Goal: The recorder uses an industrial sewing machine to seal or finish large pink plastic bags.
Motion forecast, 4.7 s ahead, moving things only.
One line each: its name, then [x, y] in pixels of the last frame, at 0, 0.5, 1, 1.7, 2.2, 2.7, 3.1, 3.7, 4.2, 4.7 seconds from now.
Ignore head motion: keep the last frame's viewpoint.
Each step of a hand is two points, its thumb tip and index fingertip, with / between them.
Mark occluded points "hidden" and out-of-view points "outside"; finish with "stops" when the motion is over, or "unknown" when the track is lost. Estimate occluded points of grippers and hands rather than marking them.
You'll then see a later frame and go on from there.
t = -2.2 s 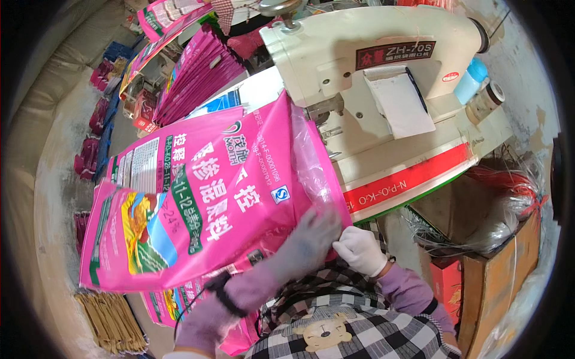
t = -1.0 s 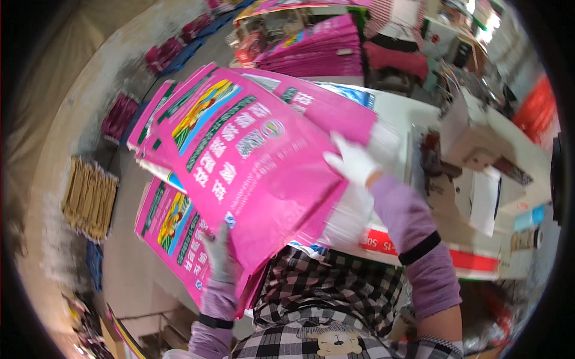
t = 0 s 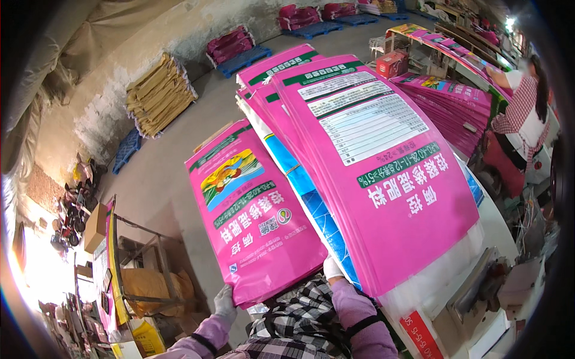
pink plastic fertilizer bag: [256, 214] [249, 226] stops
pink plastic fertilizer bag: [382, 157] [408, 194] [428, 211] [437, 206] [392, 180] [418, 198] [411, 211] [402, 216] [441, 228] [474, 282]
left hand: [227, 285]/[231, 284] [390, 274]/[394, 264] [397, 263]/[402, 260] [387, 252]/[390, 253] [372, 263]/[373, 248] [366, 263]/[360, 257] [291, 268]/[296, 264] [275, 275]/[277, 269] [457, 186]/[465, 186] [458, 260]/[460, 260]
right hand: [326, 256]/[328, 248] [318, 310]/[317, 306] [403, 268]/[406, 267] [402, 282]/[416, 279] [381, 272]/[384, 271] [356, 286]/[353, 273] [427, 250]/[434, 242] [427, 259]/[430, 257] [399, 306]/[404, 296] [388, 348]/[399, 341]

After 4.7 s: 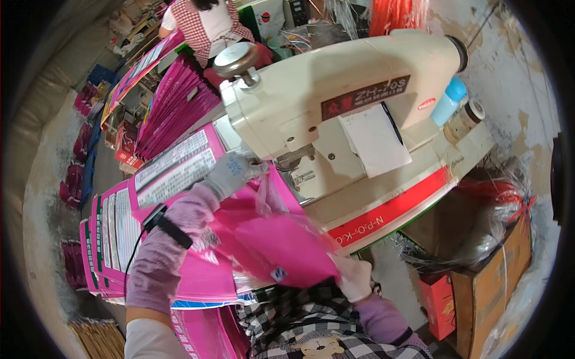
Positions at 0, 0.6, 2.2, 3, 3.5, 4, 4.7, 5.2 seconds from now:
pink plastic fertilizer bag: [225, 211] [196, 191] [210, 194] [198, 209] [172, 219] [185, 217] [153, 242] [127, 300]
left hand: [261, 171]/[266, 166] [232, 261]/[222, 250] [288, 290]/[264, 278] [279, 288]/[294, 265] [93, 281]/[88, 268] [163, 293]/[161, 290] [153, 310]/[156, 305] outside/[161, 355]
right hand: [334, 271]/[330, 259] [294, 206]/[287, 192] [281, 204]/[284, 174] [278, 200]/[278, 196] [273, 268]/[270, 262] [280, 257]/[280, 251] [190, 173]/[197, 158] [174, 259]/[164, 262]

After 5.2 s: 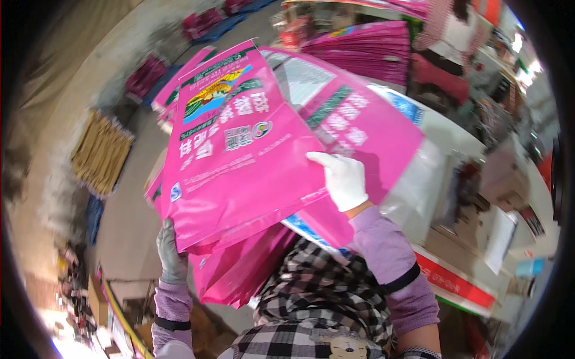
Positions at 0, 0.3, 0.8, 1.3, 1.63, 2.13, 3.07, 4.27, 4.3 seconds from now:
pink plastic fertilizer bag: [235, 148] [185, 216] [222, 220] [237, 238] stops
pink plastic fertilizer bag: [341, 126] [341, 126] [341, 126] [328, 131] [331, 130] [327, 131] [301, 131] [321, 119] [331, 122]
left hand: [170, 225]/[182, 220] [190, 296]/[196, 294] [218, 268]/[208, 262] [375, 209]/[376, 204] [378, 217]/[383, 211] [365, 199]/[369, 187] [275, 242]/[274, 235] [349, 68]/[355, 61] [372, 90]/[380, 84]
right hand: [327, 165]/[312, 156] [274, 226]/[268, 214] [296, 237]/[297, 231] [416, 222]/[408, 223] [381, 213]/[375, 216] [370, 220]/[377, 213] [384, 169]/[381, 169] [368, 211]/[368, 196] [381, 224]/[379, 211]

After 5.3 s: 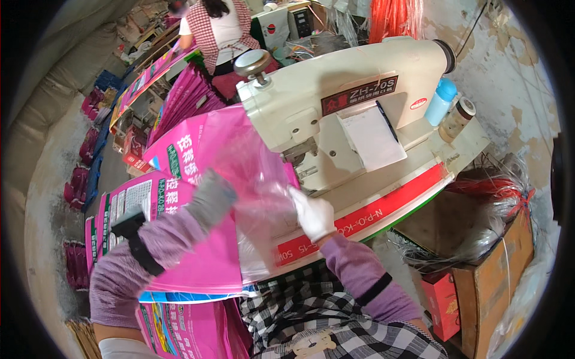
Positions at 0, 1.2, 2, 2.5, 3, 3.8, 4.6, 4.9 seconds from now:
pink plastic fertilizer bag: [216, 162] [227, 208] [211, 199] [204, 211] [203, 206] [183, 228] [166, 196] [143, 241]
left hand: [232, 219]/[231, 211] [284, 286]/[292, 286] [275, 287]/[261, 268] [287, 289]/[284, 283] [258, 257]/[264, 255] [128, 278]/[126, 269] [143, 252]/[143, 243] [161, 293]/[153, 295]
right hand: [298, 201]/[293, 188] [290, 262]/[299, 225] [296, 211]/[298, 189] [286, 211]/[299, 185] [280, 199]/[281, 187] [292, 252]/[293, 249] [250, 238]/[258, 236] [191, 200]/[187, 169]

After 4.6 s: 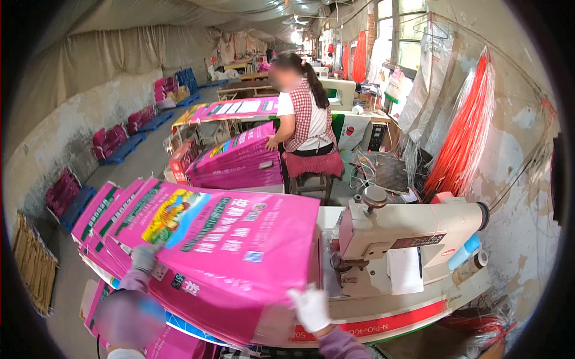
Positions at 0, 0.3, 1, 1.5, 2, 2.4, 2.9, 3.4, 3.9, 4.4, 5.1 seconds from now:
pink plastic fertilizer bag: [220, 233] [172, 249] [105, 292] [158, 339] stops
pink plastic fertilizer bag: [198, 292] [198, 292] [198, 292] [198, 292] [198, 292] [200, 258] [198, 264] [198, 264] [199, 261] [196, 254] [192, 276]
left hand: [153, 255]/[158, 248] [149, 299]/[136, 293] [160, 316]/[159, 306] [173, 313]/[163, 297] [282, 309]/[275, 295] [259, 300]/[256, 297] outside/[158, 347] [230, 337]/[224, 320] [250, 302]/[254, 296] [250, 299]/[248, 311] [194, 346]/[192, 336]
right hand: [280, 307]/[284, 308] [250, 254]/[261, 227] [171, 328]/[174, 326] [202, 352]/[200, 348] outside [289, 290]/[274, 294] [280, 303]/[279, 308] [278, 315]/[275, 315] [279, 310]/[286, 307] [246, 327]/[244, 317] [299, 268]/[311, 259]

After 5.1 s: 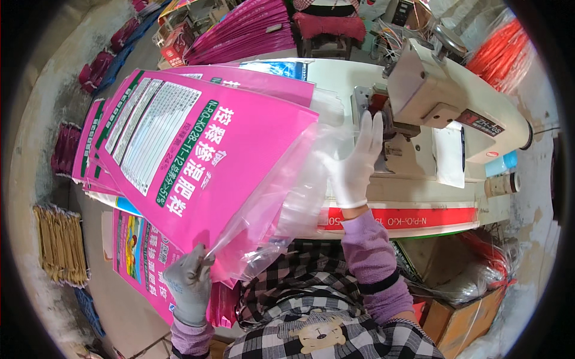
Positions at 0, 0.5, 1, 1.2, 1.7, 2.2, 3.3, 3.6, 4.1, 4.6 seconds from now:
pink plastic fertilizer bag: [199, 162] [193, 168] [250, 150] [288, 156] [285, 145] [257, 141] [284, 132] [285, 111] [270, 145] [252, 129]
left hand: [209, 258]/[205, 246] [213, 269]/[203, 259] [303, 84]/[317, 80] [355, 111]/[357, 112] [360, 158]/[359, 147] [337, 234]/[332, 241] [350, 231]/[346, 222] [355, 210]/[342, 194] [393, 277]/[406, 275] [101, 142]/[99, 125]
right hand: [337, 131]/[354, 120] [309, 142]/[308, 131] [348, 217]/[345, 204] [375, 240]/[384, 222] [370, 226]/[372, 212] [345, 207]/[332, 195] [358, 181]/[360, 178] [363, 172]/[374, 149] [353, 162]/[353, 160] [368, 220]/[374, 202]

